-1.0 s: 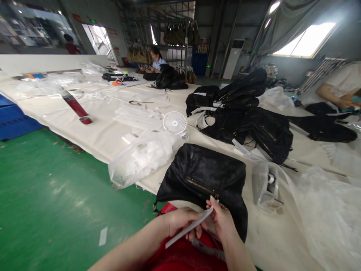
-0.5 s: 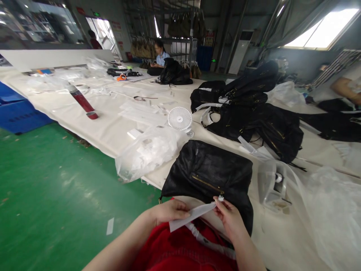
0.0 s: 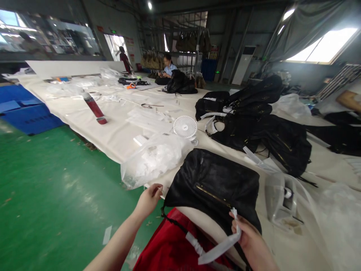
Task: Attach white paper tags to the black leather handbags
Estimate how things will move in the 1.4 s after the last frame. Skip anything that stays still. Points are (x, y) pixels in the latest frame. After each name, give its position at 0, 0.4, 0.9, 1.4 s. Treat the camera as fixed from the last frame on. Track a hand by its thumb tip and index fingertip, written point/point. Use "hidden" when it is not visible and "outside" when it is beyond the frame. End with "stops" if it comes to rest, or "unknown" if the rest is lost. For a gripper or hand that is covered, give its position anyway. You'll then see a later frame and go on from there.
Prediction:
black leather handbag: (217, 184) (215, 190) (221, 184) (278, 151)
long white paper strip: (221, 247) (271, 260) (253, 242) (288, 191)
left hand: (161, 189)/(162, 189) (168, 196)/(168, 199) (176, 191)/(176, 190) (214, 199)/(213, 203)
right hand: (236, 221)/(233, 215) (255, 228)/(252, 218) (246, 229)/(259, 229) (244, 153)/(239, 133)

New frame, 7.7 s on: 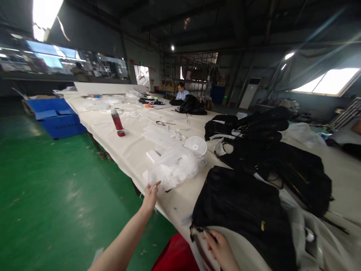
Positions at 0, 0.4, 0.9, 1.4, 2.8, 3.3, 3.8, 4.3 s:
white paper tag: hidden (119, 196) (152, 208) (190, 221) (164, 247) (164, 248) (169, 248) (169, 249)
left hand: (155, 186)/(159, 183) (127, 204)/(133, 198) unknown
right hand: (204, 230)/(202, 238) (200, 237)/(196, 247) (186, 250)/(188, 258) (179, 236)/(182, 243) (192, 230)/(191, 230) (195, 228)/(195, 233) stops

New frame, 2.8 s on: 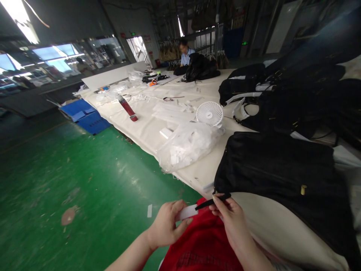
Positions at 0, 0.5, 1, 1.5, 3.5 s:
white paper tag: (188, 212) (188, 213) (193, 212) (193, 212) (198, 216)
left hand: (191, 219)/(186, 219) (188, 218)/(187, 214) (194, 218)/(191, 213) (195, 218)/(192, 213) (202, 209)/(198, 220)

